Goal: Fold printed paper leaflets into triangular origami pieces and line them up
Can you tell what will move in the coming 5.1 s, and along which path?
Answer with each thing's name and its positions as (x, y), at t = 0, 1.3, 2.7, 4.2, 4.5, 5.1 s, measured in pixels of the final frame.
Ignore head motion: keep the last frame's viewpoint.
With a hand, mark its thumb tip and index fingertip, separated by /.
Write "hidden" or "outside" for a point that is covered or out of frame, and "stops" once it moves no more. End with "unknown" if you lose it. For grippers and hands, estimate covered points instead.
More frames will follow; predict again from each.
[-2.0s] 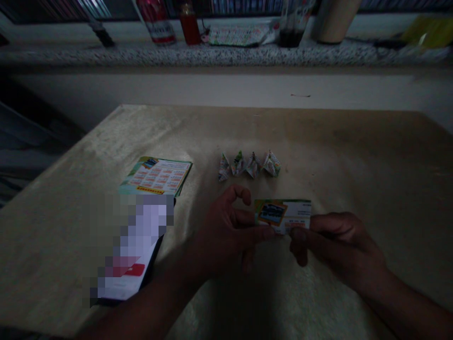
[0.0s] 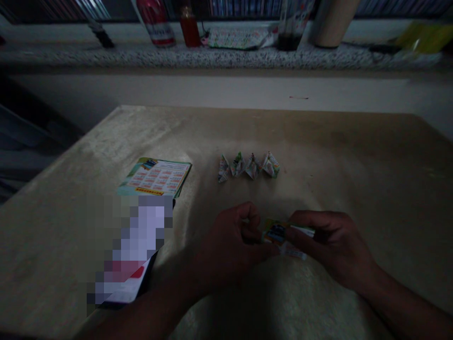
folded printed paper leaflet: (285, 237) (281, 222) (268, 233) (265, 225) stops
left hand: (280, 252)/(254, 232) (269, 231)/(257, 201) (262, 258)/(270, 251) (259, 230)/(253, 231) (261, 230)/(252, 230) (263, 234)/(266, 228)
right hand: (281, 230)/(281, 240) (282, 232)/(283, 233) (281, 237)/(270, 224) stops

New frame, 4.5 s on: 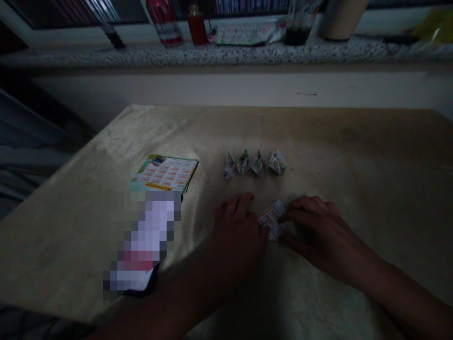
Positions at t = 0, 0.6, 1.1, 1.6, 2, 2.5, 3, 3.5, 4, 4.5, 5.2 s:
folded printed paper leaflet: (272, 221) (274, 221) (273, 222) (272, 223) (272, 223) (272, 223) (273, 223) (273, 223) (279, 239) (274, 240) (273, 238)
left hand: (266, 226)/(257, 226) (268, 231)/(272, 225) (279, 237)/(273, 221) (270, 238)/(271, 226) (249, 235)/(269, 226) (251, 238)/(271, 220) (256, 240)/(274, 222) (261, 235)/(274, 221) (272, 241)/(276, 241) (267, 254)/(274, 238) (268, 253)/(265, 252)
right hand: (286, 234)/(277, 222) (286, 234)/(277, 223) (287, 234)/(276, 223) (289, 234)/(276, 223) (289, 234)/(275, 222) (288, 234)/(275, 223) (289, 237)/(275, 224) (291, 237)/(277, 223) (288, 221)/(281, 218) (285, 254)/(275, 240) (283, 257)/(270, 241)

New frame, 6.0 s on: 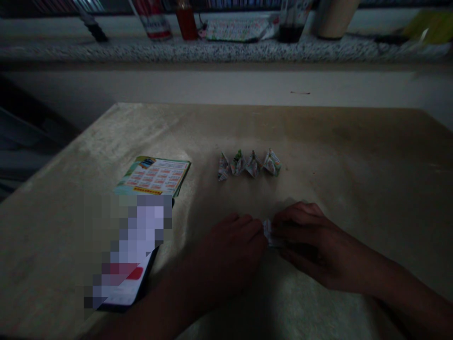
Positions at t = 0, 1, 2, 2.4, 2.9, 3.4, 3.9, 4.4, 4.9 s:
left hand: (260, 249)/(265, 251) (263, 246)/(263, 247) (256, 238)/(254, 241) (254, 237)/(254, 241) (256, 238)/(254, 236) (257, 243)/(247, 243) (238, 241)/(237, 245) (249, 242)/(264, 226) (261, 229)/(268, 214)
right hand: (284, 253)/(271, 247) (284, 248)/(265, 242) (277, 242)/(265, 239) (274, 243)/(272, 243) (272, 240)/(271, 241) (275, 240)/(271, 242) (291, 240)/(279, 235) (287, 244)/(278, 239) (322, 260)/(289, 226)

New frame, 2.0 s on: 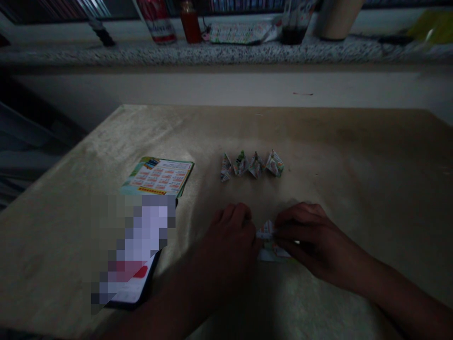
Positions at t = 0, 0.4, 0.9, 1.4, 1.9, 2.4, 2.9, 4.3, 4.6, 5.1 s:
folded printed paper leaflet: (268, 242) (267, 241) (266, 239) (266, 240) (269, 241) (268, 240) (280, 233) (274, 228) stops
left hand: (258, 239)/(256, 241) (257, 237)/(256, 242) (259, 238)/(257, 237) (259, 243)/(249, 244) (241, 241)/(240, 245) (252, 242)/(267, 226) (264, 230)/(270, 215) (262, 235)/(260, 238) (262, 233)/(256, 237) (269, 235)/(255, 235)
right hand: (280, 243)/(267, 240) (277, 244)/(275, 244) (274, 240)/(274, 242) (277, 241)/(273, 243) (294, 242)/(281, 236) (289, 245)/(281, 240) (325, 261)/(292, 227) (289, 235)/(282, 234) (287, 230)/(291, 237) (280, 233)/(285, 232)

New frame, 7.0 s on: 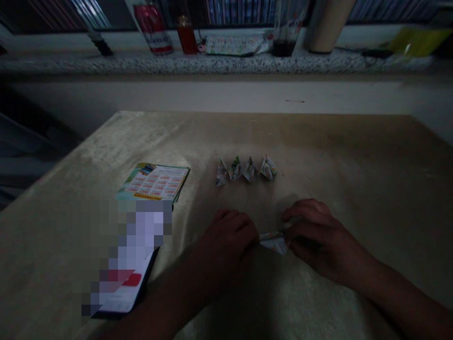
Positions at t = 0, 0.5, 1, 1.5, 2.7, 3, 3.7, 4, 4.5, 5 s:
folded printed paper leaflet: (274, 241) (272, 244) (272, 235) (279, 243) (288, 258) (288, 254) (282, 253) (282, 261) (286, 263) (285, 267)
left hand: (253, 244)/(256, 247) (252, 250)/(257, 252) (249, 240)/(256, 241) (260, 246)/(265, 249) (277, 270)/(267, 264) (277, 258)/(267, 250) (268, 246)/(266, 229) (272, 244)/(272, 228) (276, 243)/(276, 250) (271, 248)/(273, 255)
right hand: (291, 238)/(287, 244) (287, 249)/(275, 247) (292, 238)/(285, 237) (289, 247)/(284, 246) (296, 262)/(291, 259) (293, 258)/(285, 243) (288, 289)/(277, 246) (280, 249)/(278, 221) (280, 248)/(279, 231) (279, 253)/(276, 236)

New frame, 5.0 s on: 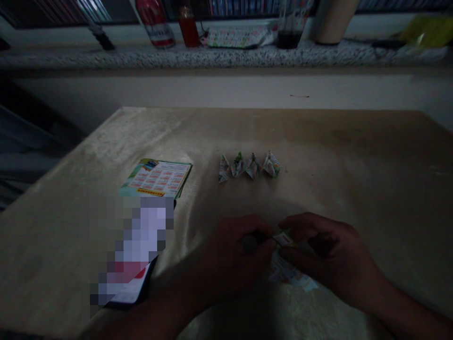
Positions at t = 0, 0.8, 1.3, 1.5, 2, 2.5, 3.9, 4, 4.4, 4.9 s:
folded printed paper leaflet: (287, 263) (281, 242) (272, 219) (268, 216) (267, 216) (268, 226) (276, 234) (277, 232) (282, 220) (281, 216)
left hand: (274, 244)/(275, 250) (269, 223)/(268, 222) (280, 229)/(280, 232) (277, 225)/(276, 235) (273, 221)/(274, 233) (283, 233)/(278, 244) (253, 219)/(253, 217) (257, 217)/(255, 215) (258, 208)/(260, 219) (264, 230)/(261, 222)
right hand: (282, 249)/(279, 232) (281, 240)/(279, 217) (282, 233)/(283, 207) (290, 238)/(290, 218) (290, 244)/(285, 241) (292, 228)/(318, 230) (299, 236)/(297, 226) (300, 236)/(298, 228) (308, 223)/(305, 231) (307, 219)/(306, 226)

